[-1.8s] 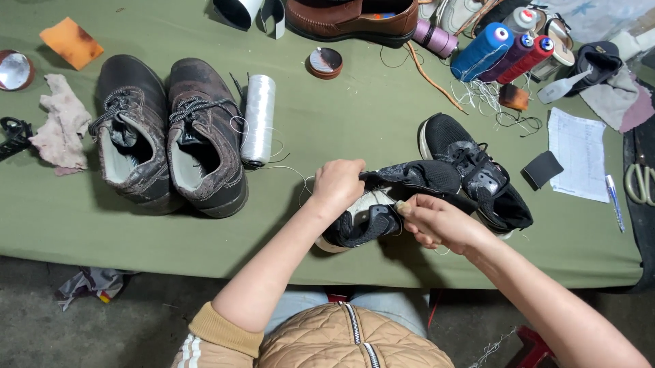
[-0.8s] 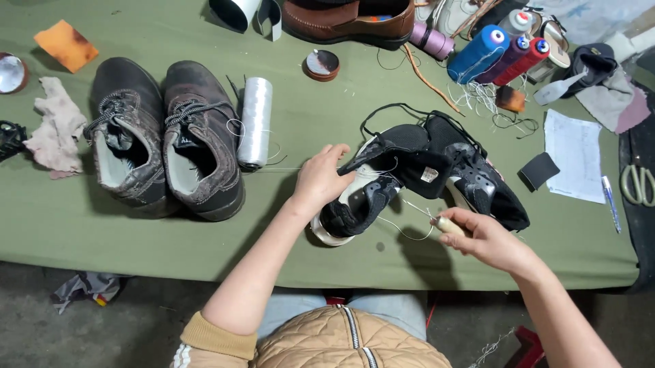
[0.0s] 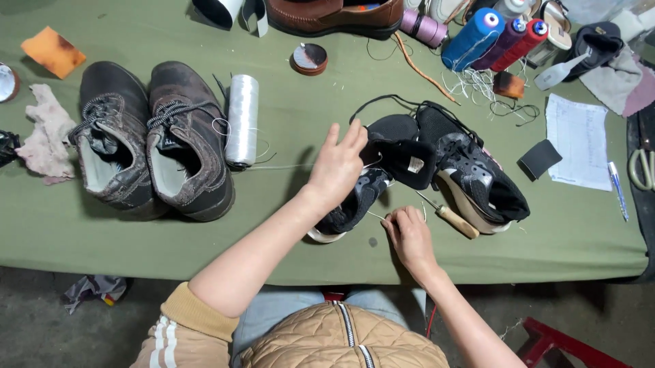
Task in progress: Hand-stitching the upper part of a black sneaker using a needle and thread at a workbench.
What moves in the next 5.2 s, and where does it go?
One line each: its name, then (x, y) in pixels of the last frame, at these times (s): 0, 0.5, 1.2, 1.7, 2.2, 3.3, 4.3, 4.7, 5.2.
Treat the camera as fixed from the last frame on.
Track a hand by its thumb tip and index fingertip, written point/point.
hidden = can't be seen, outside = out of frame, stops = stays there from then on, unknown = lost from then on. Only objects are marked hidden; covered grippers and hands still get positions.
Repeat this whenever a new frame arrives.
white stitching thread: (381, 217) (407, 181) (354, 195) (355, 187) (352, 190) (353, 190) (352, 190) (361, 187) (362, 185)
left hand: (352, 163)/(352, 158) (350, 167)/(347, 164) (351, 151)/(350, 154) (358, 152)/(359, 153) (357, 167)/(356, 163) (353, 164)/(349, 166) (369, 170)/(377, 162) (357, 161)/(374, 162) (365, 165)/(372, 161)
right hand: (383, 223)/(391, 223) (501, 204)/(500, 206) (384, 166)/(376, 150) (354, 168)/(352, 164) (360, 164)/(357, 162) (362, 158)/(361, 156) (381, 148)/(372, 126) (406, 140)/(396, 120) (385, 146)/(370, 128)

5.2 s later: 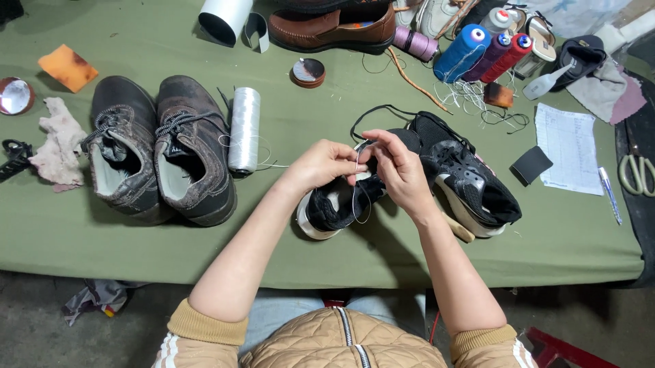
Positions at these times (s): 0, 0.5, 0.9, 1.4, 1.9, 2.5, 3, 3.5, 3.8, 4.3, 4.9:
black sneaker with white sole: (356, 186) (356, 186) (356, 186) (356, 186) (356, 186) (348, 186) (338, 185) (337, 182) (345, 186) (340, 185) (340, 186)
white stitching thread: (358, 188) (378, 141) (372, 170) (389, 178) (333, 162) (331, 172) (298, 167) (311, 164) (326, 176) (318, 176) (350, 194)
left hand: (361, 169)/(368, 165) (383, 125)/(392, 117) (361, 141)/(364, 65) (297, 141)/(305, 147) (197, 77)/(212, 86) (212, 78)/(225, 91) (279, 149)/(286, 134) (284, 154)/(289, 159) (306, 145)/(313, 155) (300, 144)/(311, 155) (272, 166)/(279, 176)
right hand: (379, 150)/(365, 133) (378, 157)/(374, 138) (422, 167)/(400, 179) (409, 188)/(394, 180) (428, 216)/(423, 217) (439, 201)/(450, 218) (372, 193)/(367, 174) (344, 181)/(350, 182) (369, 177)/(371, 181) (355, 168)/(371, 191) (370, 205)/(374, 217)

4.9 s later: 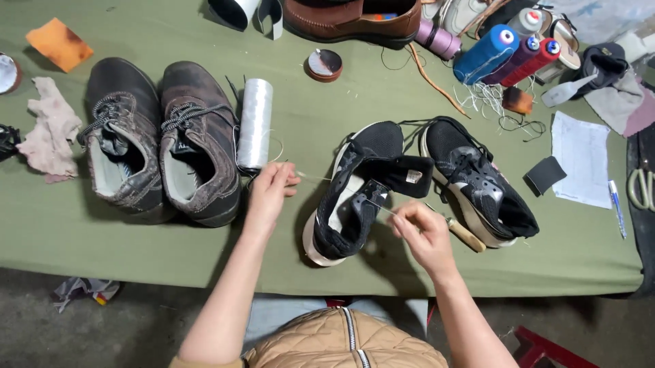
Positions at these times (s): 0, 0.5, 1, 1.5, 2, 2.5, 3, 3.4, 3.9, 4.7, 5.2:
black sneaker with white sole: (356, 192) (356, 192) (362, 192) (363, 193) (362, 192) (363, 193) (377, 193) (387, 196) (385, 194) stops
wooden-handled stitching awl: (464, 234) (458, 229) (453, 242) (379, 198) (377, 198) (376, 197) (387, 207) hidden hidden hidden hidden
white stitching thread: (366, 200) (362, 264) stops
left hand: (285, 166)/(292, 177) (326, 204)/(300, 172) (332, 197)/(326, 200) (339, 192)/(330, 200) (339, 191)/(330, 201) (339, 191)/(331, 200) (359, 232)/(344, 202) (382, 244)/(369, 207) (374, 238)/(367, 204) (366, 232)/(360, 200) (366, 231)/(359, 200)
right hand: (393, 217)/(396, 230) (451, 242)/(464, 222) (450, 251)/(447, 234) (383, 207)/(376, 198) (384, 206)/(377, 197) (383, 206)/(375, 195) (390, 217)/(385, 200) (401, 222)/(398, 209) (399, 215)/(398, 208) (391, 214)/(386, 202) (383, 213)/(382, 203)

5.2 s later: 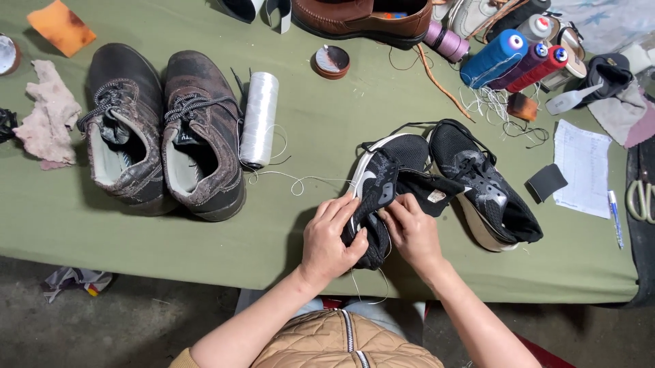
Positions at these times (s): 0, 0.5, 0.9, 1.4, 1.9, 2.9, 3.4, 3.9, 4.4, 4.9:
black sneaker with white sole: (381, 194) (373, 198) (368, 198) (369, 199) (373, 201) (377, 186) (380, 186) (393, 181) stops
white stitching thread: (309, 180) (281, 174) (282, 187) (285, 189) (284, 188) (284, 173) (317, 177) (368, 248) stops
left hand: (365, 231)/(360, 200) (336, 194)/(341, 176) (340, 195)/(343, 193) (341, 194)/(344, 194) (339, 196)/(345, 195) (345, 179)/(351, 177) (308, 181)/(321, 155) (376, 210)/(360, 155) (364, 200)/(363, 163) (366, 202)/(369, 171)
right hand: (382, 213)/(382, 203) (381, 214)/(380, 199) (380, 214)/(378, 197) (384, 214)/(383, 199) (386, 218)/(394, 214) (382, 202)/(385, 196) (375, 206)/(380, 197) (384, 200)/(382, 194) (385, 200)/(386, 196) (386, 201)/(391, 204)

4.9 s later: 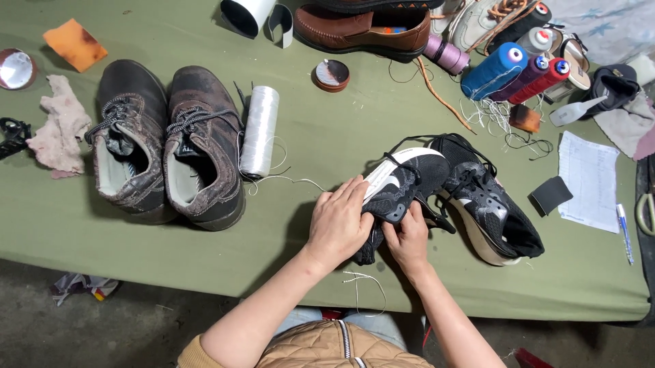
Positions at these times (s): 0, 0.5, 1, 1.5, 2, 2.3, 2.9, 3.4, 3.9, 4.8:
black sneaker with white sole: (393, 194) (383, 191) (374, 190) (371, 190) (369, 187) (366, 182) (367, 181) (359, 176) (359, 180) (362, 184)
wooden-handled stitching awl: hidden (398, 225) (397, 227) (394, 201) (392, 213) (392, 221) (448, 245) (447, 253) stops
white stitching thread: (301, 181) (301, 181) (301, 181) (301, 181) (301, 181) (301, 181) (301, 181) (364, 263) stops
left hand: (364, 215)/(368, 184) (348, 197)/(353, 177) (346, 184)/(338, 165) (337, 184)/(338, 156) (342, 177)/(348, 162) (335, 177)/(342, 164) (339, 176)/(340, 165) (332, 175)/(333, 163) (336, 172)/(341, 164) (340, 176)/(345, 165)
right hand: (385, 213)/(391, 217) (390, 223)/(392, 216) (395, 227)/(395, 206) (397, 200)/(393, 186) (399, 214)/(397, 195) (398, 194)/(403, 187) (456, 218)/(463, 201) (356, 166)/(351, 164) (355, 172)/(355, 166) (355, 173)/(355, 170)

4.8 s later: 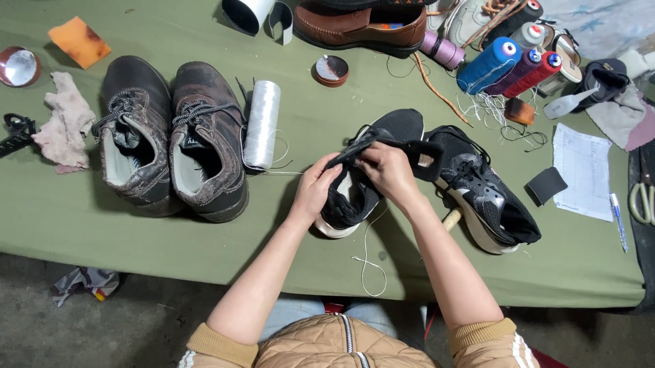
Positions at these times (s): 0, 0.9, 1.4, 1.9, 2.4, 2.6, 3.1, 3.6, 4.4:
white stitching thread: (365, 245) (367, 247) (367, 247) (366, 245) (371, 245) (371, 246) (372, 247) (393, 159) (396, 172)
left hand: (341, 166)/(345, 156) (343, 164)/(346, 154) (343, 165)/(347, 157) (342, 167)/(337, 156) (337, 166)/(331, 160) (341, 170)/(336, 161) (341, 170)/(336, 161) (346, 169)/(338, 160) (246, 122)/(258, 130)
right hand: (356, 164)/(355, 161) (356, 161)/(360, 155) (370, 154)/(366, 162) (382, 155)/(383, 167) (385, 167)/(381, 167) (380, 173)/(386, 167) (376, 170)/(380, 165) (436, 153)/(431, 167) (584, 173)/(568, 187)

